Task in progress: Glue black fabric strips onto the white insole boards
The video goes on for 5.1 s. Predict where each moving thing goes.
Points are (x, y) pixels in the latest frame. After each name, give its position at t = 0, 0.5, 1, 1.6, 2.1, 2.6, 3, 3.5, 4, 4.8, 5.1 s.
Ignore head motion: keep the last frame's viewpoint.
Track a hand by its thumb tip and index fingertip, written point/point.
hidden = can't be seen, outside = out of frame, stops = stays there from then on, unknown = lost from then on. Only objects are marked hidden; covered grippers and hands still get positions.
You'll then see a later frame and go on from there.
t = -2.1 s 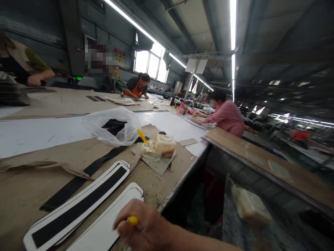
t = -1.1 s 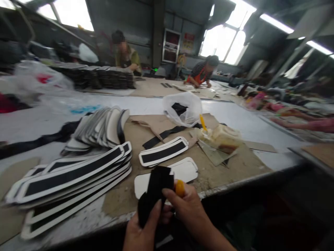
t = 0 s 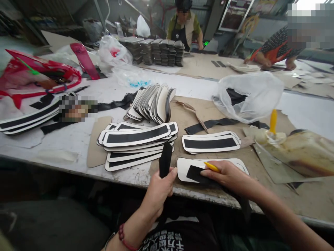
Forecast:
yellow-handled glue brush: (213, 168) (197, 161) (194, 162) (241, 167) (238, 165) (254, 166) (261, 172) (269, 189) (272, 192) (258, 190) (253, 184)
bundle of black fabric strips: (165, 162) (171, 156) (177, 155) (175, 157) (174, 157) (176, 157) (175, 156) (162, 156) (158, 161) (158, 155) (157, 152)
black fabric strip: (222, 183) (207, 172) (208, 176) (208, 169) (206, 170) (209, 170) (210, 171) (209, 174) (205, 175) (204, 171) (204, 167)
white insole board: (211, 171) (211, 171) (211, 171) (211, 171) (211, 171) (211, 171) (210, 172) (209, 174) (205, 176) (203, 172) (204, 168)
left hand: (178, 166)/(175, 171) (181, 165)/(177, 169) (183, 165)/(177, 171) (183, 166)/(176, 174) (181, 166)/(175, 177) (183, 166)/(176, 178) (184, 167)/(175, 180) (177, 168)/(169, 171) (170, 169)/(165, 167) (173, 164)/(166, 172) (164, 156)/(162, 169)
right hand: (201, 171)/(209, 179) (190, 166)/(199, 171) (191, 169)/(196, 169) (232, 166)/(237, 168) (230, 165)/(234, 167) (245, 161)/(251, 170) (249, 166)/(249, 173) (249, 171)/(254, 183) (249, 176)/(258, 190) (257, 166)/(246, 178) (247, 162)/(245, 175)

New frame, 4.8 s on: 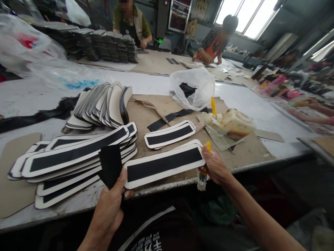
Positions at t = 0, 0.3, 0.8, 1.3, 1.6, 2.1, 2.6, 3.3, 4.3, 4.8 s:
yellow-handled glue brush: (206, 164) (203, 160) (179, 138) (197, 146) (177, 157) (199, 151) (175, 160) (213, 146) (229, 152) (305, 119)
bundle of black fabric strips: (111, 166) (109, 163) (26, 145) (97, 173) (138, 163) (139, 162) (137, 162) (139, 162) (124, 162) (127, 164)
black fabric strip: (165, 165) (168, 160) (132, 144) (104, 143) stops
white insole board: (165, 165) (168, 161) (132, 145) (104, 144) stops
left hand: (130, 169)/(126, 180) (118, 164)/(120, 179) (80, 153)/(71, 150) (121, 172)/(122, 179) (149, 168)/(145, 178) (149, 168)/(146, 177) (149, 168)/(143, 184) (149, 167)/(144, 189) (142, 168)/(137, 169) unknown
right hand: (202, 146)/(198, 158) (196, 144)/(198, 155) (172, 121)/(176, 131) (201, 132)/(191, 141) (177, 151)/(177, 153) (196, 146)/(196, 149) (172, 153)/(173, 157) (208, 142)/(207, 145) (220, 143)/(216, 152) (294, 113)/(289, 119)

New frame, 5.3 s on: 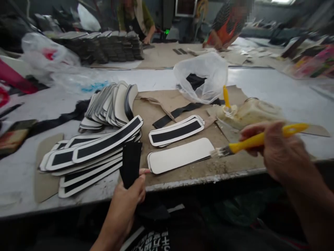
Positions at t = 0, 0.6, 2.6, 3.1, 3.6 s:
yellow-handled glue brush: (256, 141) (173, 154) hidden (175, 158) (180, 157)
bundle of black fabric strips: (131, 165) (139, 157) (132, 157) (141, 157) (139, 159)
left hand: (146, 173)/(146, 171) (151, 166)/(147, 173) (147, 163)/(143, 165) (150, 167)/(145, 180) (149, 166)/(144, 180)
right hand: (252, 130)/(230, 139) (173, 146)/(173, 150) unknown

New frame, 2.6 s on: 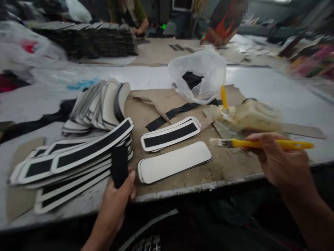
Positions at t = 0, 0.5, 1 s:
bundle of black fabric strips: (120, 167) (130, 167) (128, 168)
left hand: (136, 174)/(132, 174) (140, 177)/(133, 194) (139, 177)/(132, 193)

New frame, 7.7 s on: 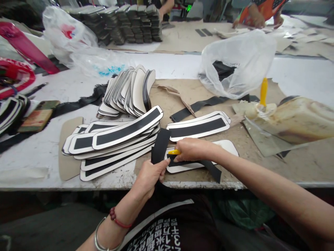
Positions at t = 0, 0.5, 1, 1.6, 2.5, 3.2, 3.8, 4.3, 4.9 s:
yellow-handled glue brush: (176, 152) (230, 144) (223, 144) (222, 144) (224, 144) (253, 146) (274, 168) (259, 179) (250, 180)
bundle of black fabric strips: (160, 148) (161, 148) (162, 148) (162, 148) (164, 149) (163, 149) (147, 153) (127, 157) (111, 160)
white insole board: (202, 155) (202, 155) (202, 155) (202, 155) (202, 155) (201, 157) (206, 155) (196, 160) (179, 162)
black fabric strip: (198, 160) (197, 156) (194, 157) (196, 157) (195, 158) (196, 158) (206, 152) (197, 157) (179, 159)
left hand: (172, 159)/(164, 170) (173, 160)/(163, 174) (173, 159)/(164, 177) (173, 159)/(166, 177) (176, 161)/(167, 175) (176, 162)/(167, 167) (161, 162)/(159, 170) (148, 169)/(140, 176) (138, 171)/(129, 176)
right hand: (175, 161)/(180, 155) (221, 146)/(227, 150) (216, 146)/(220, 145) (216, 146)/(221, 147) (217, 146)/(225, 146) (238, 145)/(242, 151) (251, 147)/(256, 154) (243, 154)/(241, 160) (234, 155)/(238, 162)

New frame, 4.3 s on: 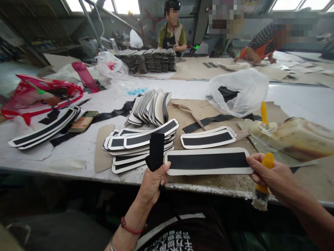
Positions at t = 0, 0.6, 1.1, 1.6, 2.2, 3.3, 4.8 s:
yellow-handled glue brush: (264, 180) (253, 176) (202, 143) (210, 150) (219, 159) (224, 156) (224, 174)
bundle of black fabric strips: (156, 153) (146, 152) (104, 142) (149, 154) (177, 152) (176, 155) (199, 170)
white insole board: (209, 161) (194, 162) (159, 142) (137, 134) (137, 134) (137, 134) hidden
black fabric strip: (209, 161) (193, 162) (159, 142) (137, 134) (137, 134) (137, 134) hidden
left hand: (172, 163)/(163, 169) (165, 162)/(156, 168) (125, 146)/(112, 163) (153, 161)/(149, 166) (185, 162)/(179, 173) (182, 163)/(180, 176) (203, 182)/(209, 190)
right hand: (248, 158)/(248, 165) (239, 155)/(244, 164) (191, 124)/(196, 137) unknown

